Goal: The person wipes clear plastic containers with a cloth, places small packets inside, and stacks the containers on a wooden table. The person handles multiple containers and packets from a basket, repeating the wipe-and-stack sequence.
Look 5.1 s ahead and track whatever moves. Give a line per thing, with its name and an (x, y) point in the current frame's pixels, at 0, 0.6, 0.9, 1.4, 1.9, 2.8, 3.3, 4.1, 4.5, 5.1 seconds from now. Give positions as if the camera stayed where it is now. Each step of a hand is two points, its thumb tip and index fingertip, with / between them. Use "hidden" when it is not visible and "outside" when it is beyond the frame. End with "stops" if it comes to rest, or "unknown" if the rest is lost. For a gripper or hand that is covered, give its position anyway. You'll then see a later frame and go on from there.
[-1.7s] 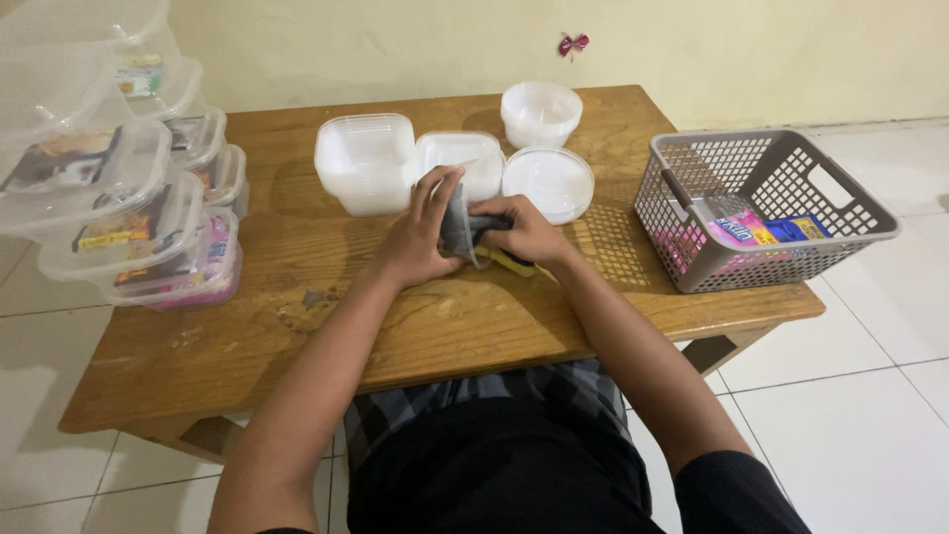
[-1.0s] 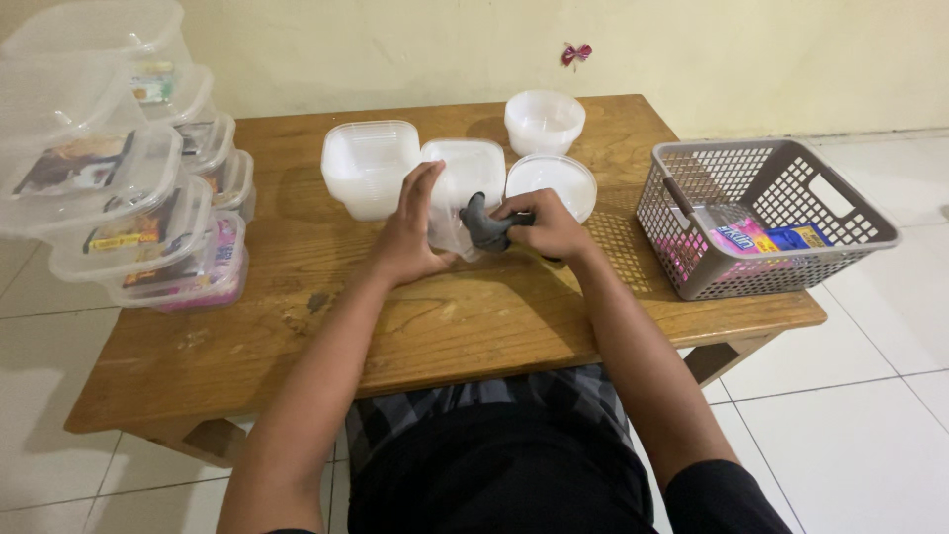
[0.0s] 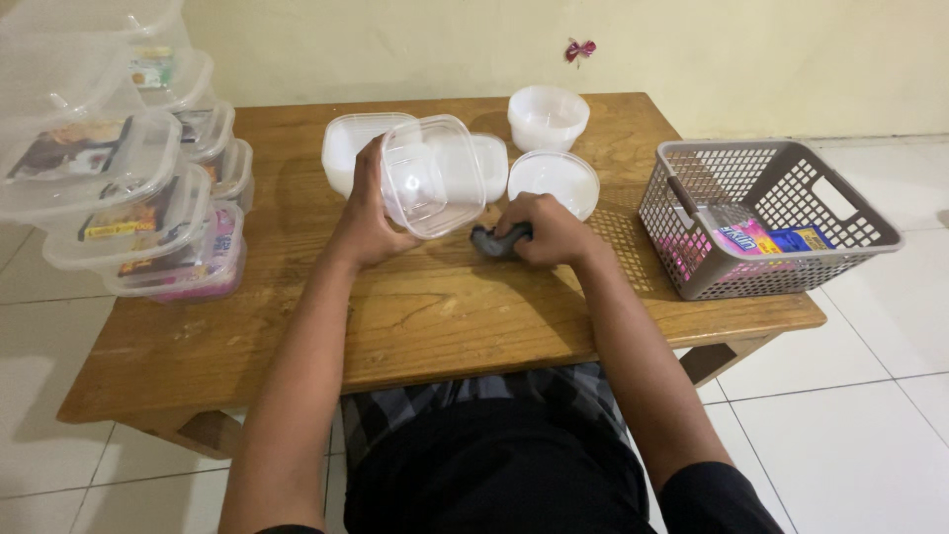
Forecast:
clear square plastic container: (432, 177) (429, 188) (430, 199) (433, 207) (436, 212) (449, 216) stops
left hand: (434, 237)/(393, 132) (413, 251)/(394, 140) (405, 257)/(405, 150) (409, 262)/(406, 167) (419, 266)/(405, 180) (417, 270)/(418, 209) (377, 211)/(397, 210) (382, 183)/(399, 191) (397, 193)/(414, 201) (399, 195)/(415, 201)
right hand: (521, 245)/(500, 235) (493, 244)/(490, 235) (494, 231)/(490, 222) (495, 224)/(488, 180) (508, 240)/(507, 232) (514, 232)/(513, 227) (512, 229)/(511, 224) (506, 225)/(506, 219) (503, 221)/(502, 215) (503, 206)/(500, 197)

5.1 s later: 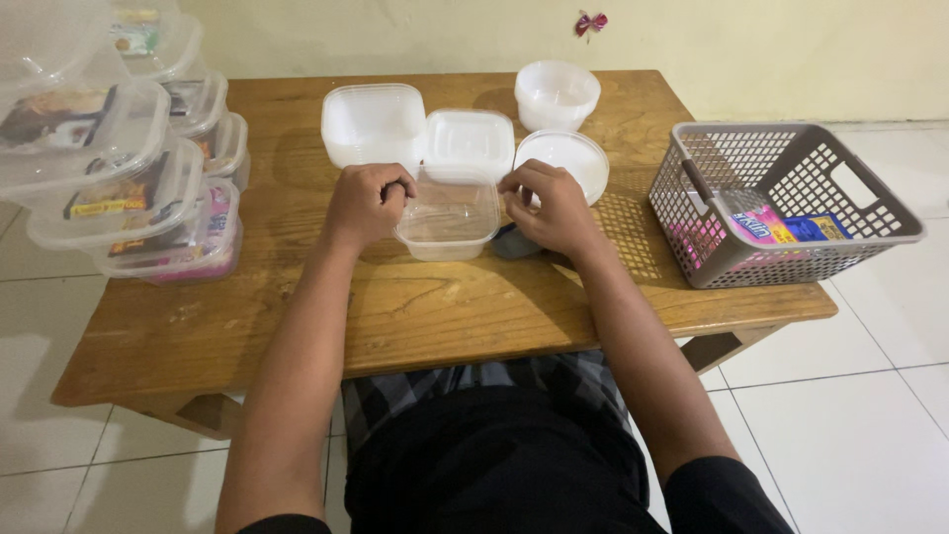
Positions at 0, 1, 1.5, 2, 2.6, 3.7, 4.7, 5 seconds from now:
left hand: (395, 184)/(412, 191) (408, 197)/(419, 200) (407, 195)/(420, 202) (400, 189)/(411, 188) (403, 194)/(414, 192) (480, 180)/(473, 166) (741, 212)/(746, 210) (742, 202)/(753, 175)
right hand: (505, 198)/(502, 188) (492, 211)/(490, 202) (491, 210)/(489, 202) (490, 210)/(489, 202) (493, 207)/(492, 198) (616, 181)/(617, 170) (769, 229)/(770, 209) (776, 191)/(785, 187)

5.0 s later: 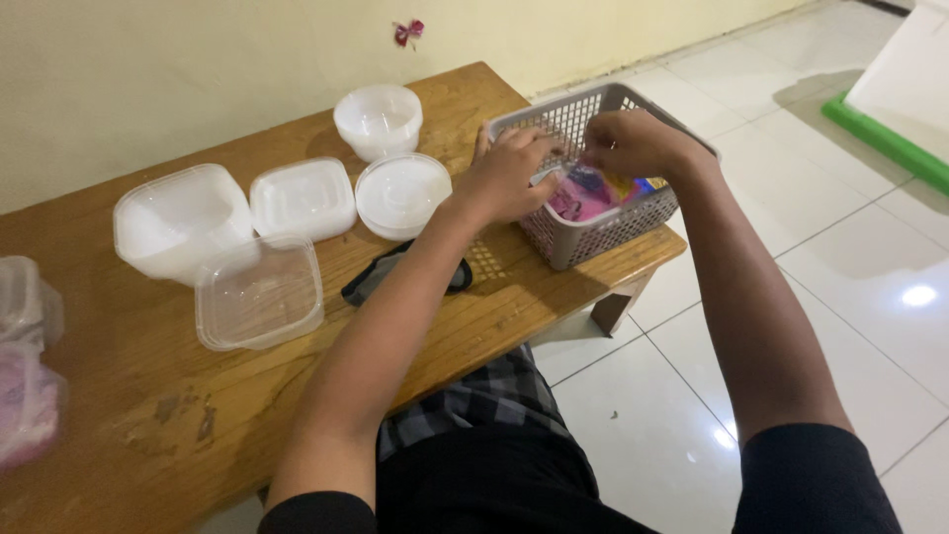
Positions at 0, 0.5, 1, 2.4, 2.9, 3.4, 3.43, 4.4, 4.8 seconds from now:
grey and yellow cloth: (383, 273) (383, 273) (383, 273) (321, 197) (315, 189) (272, 188) (266, 189) (287, 191) (249, 227)
pink detergent packet: (581, 187) (446, 131) (276, 165) (297, 234) (264, 219) (255, 213) (252, 213) (263, 220) (234, 184)
left hand: (553, 181)/(557, 150) (448, 143)/(439, 116) (253, 175)/(271, 162) (325, 240)/(304, 193) (247, 193)/(271, 183) (243, 205)/(282, 174) (238, 205)/(280, 173) (261, 218)/(286, 182) (217, 199)/(251, 193)
right hand: (584, 157)/(592, 150) (444, 48)/(442, 39) (366, 216)/(376, 183) (336, 203)/(315, 152) (321, 198)/(318, 143) (307, 199)/(280, 153) (305, 202)/(275, 158) (328, 207)/(292, 166) (313, 237)/(251, 209)

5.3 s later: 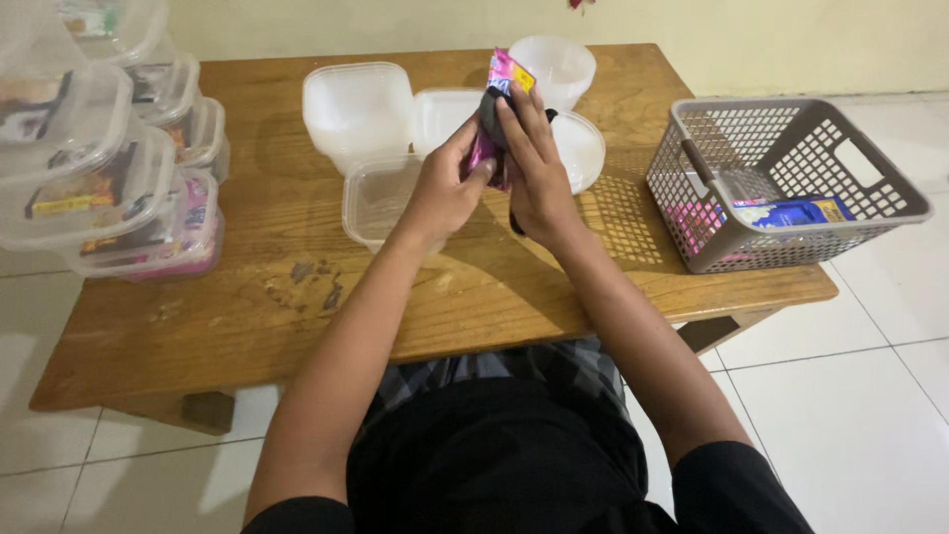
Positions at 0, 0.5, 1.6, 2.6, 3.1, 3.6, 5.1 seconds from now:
grey and yellow cloth: (497, 122) (504, 112) (485, 128) (531, 141) (497, 230) (513, 223) (513, 223)
pink detergent packet: (500, 116) (495, 142) (472, 83) (469, 139) (408, 94) (424, 121) (397, 212)
left hand: (495, 160)/(493, 106) (490, 171)/(497, 106) (429, 115)/(440, 77) (451, 126)/(467, 84) (384, 95)/(387, 45) (413, 130)/(408, 73) (399, 205)/(392, 168)
right hand: (512, 156)/(494, 105) (518, 138)/(505, 91) (499, 164)/(482, 115) (542, 147)/(536, 103) (493, 236)/(479, 209) (489, 123)/(491, 86) (438, 189)/(436, 182)

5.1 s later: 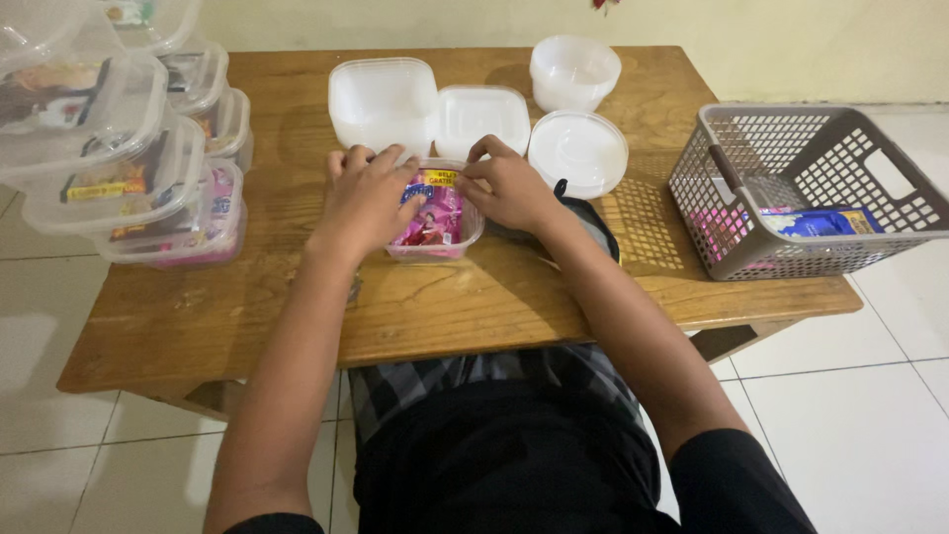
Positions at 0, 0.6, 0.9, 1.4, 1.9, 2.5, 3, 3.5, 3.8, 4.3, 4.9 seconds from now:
grey and yellow cloth: (578, 223) (578, 223) (578, 223) (578, 223) (578, 223) (578, 223) (522, 229) (520, 69) (459, 70) (481, 52) (445, 108)
clear square plastic lid: (482, 119) (482, 119) (489, 127) (491, 128) (502, 76) (457, 96) (440, 93) (480, 89) (487, 86) (484, 83) (481, 81)
left hand: (423, 202)/(417, 165) (394, 195)/(397, 164) (406, 179)/(403, 158) (419, 175)/(417, 154) (447, 133)/(432, 113) (424, 130)/(410, 102) (407, 107)/(408, 110) (455, 144)/(434, 84) (456, 140)/(436, 80) (445, 128)/(437, 77) (428, 113)/(416, 74)
right hand: (463, 187)/(460, 181) (509, 163)/(501, 137) (510, 162)/(506, 148) (507, 157)/(503, 142) (541, 114)/(537, 106) (521, 162)/(525, 117) (540, 234)/(503, 202) (529, 89)/(529, 27) (486, 138)/(468, 45) (485, 108)/(480, 50) (478, 150)/(446, 99)

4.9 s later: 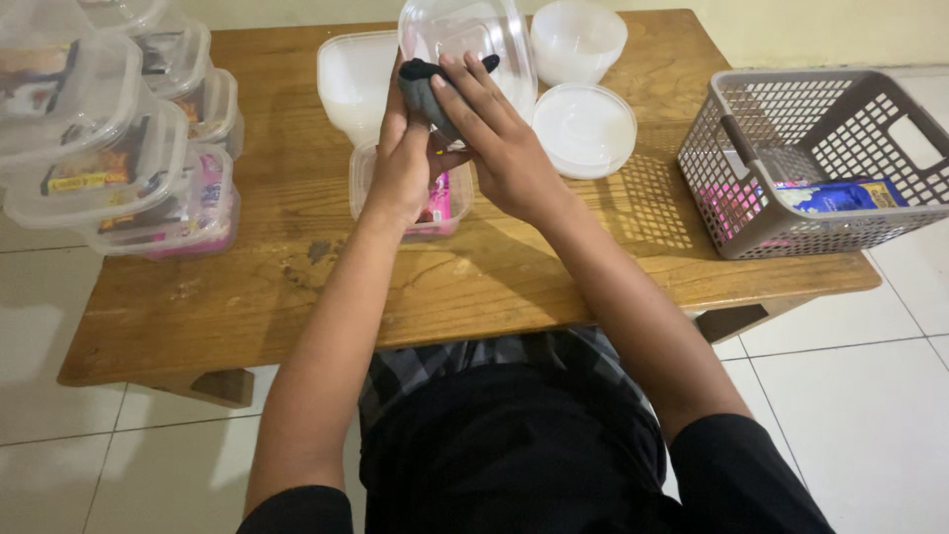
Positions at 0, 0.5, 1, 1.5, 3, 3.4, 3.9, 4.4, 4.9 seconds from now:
grey and yellow cloth: (430, 93) (454, 75) (456, 91) (443, 112) (574, 86) (537, 214) (547, 241) stops
clear square plastic lid: (467, 62) (487, 63) (451, 62) (460, 66) (479, 84) (429, 103) (430, 166) (418, 183) (408, 188)
left hand: (421, 96)/(407, 53) (439, 100)/(425, 51) (400, 90)/(373, 30) (409, 110)/(387, 43) (442, 140)/(401, 45) (381, 112)/(374, 81) (378, 180)/(394, 135) (367, 180)/(357, 148) (367, 190)/(347, 150)
right hand: (475, 134)/(438, 81) (490, 117)/(460, 58) (504, 127)/(465, 70) (489, 149)/(450, 99) (576, 96)/(585, 43) (561, 225)/(535, 193) (491, 137)/(477, 122) (470, 186)/(467, 139) (458, 193)/(456, 146)

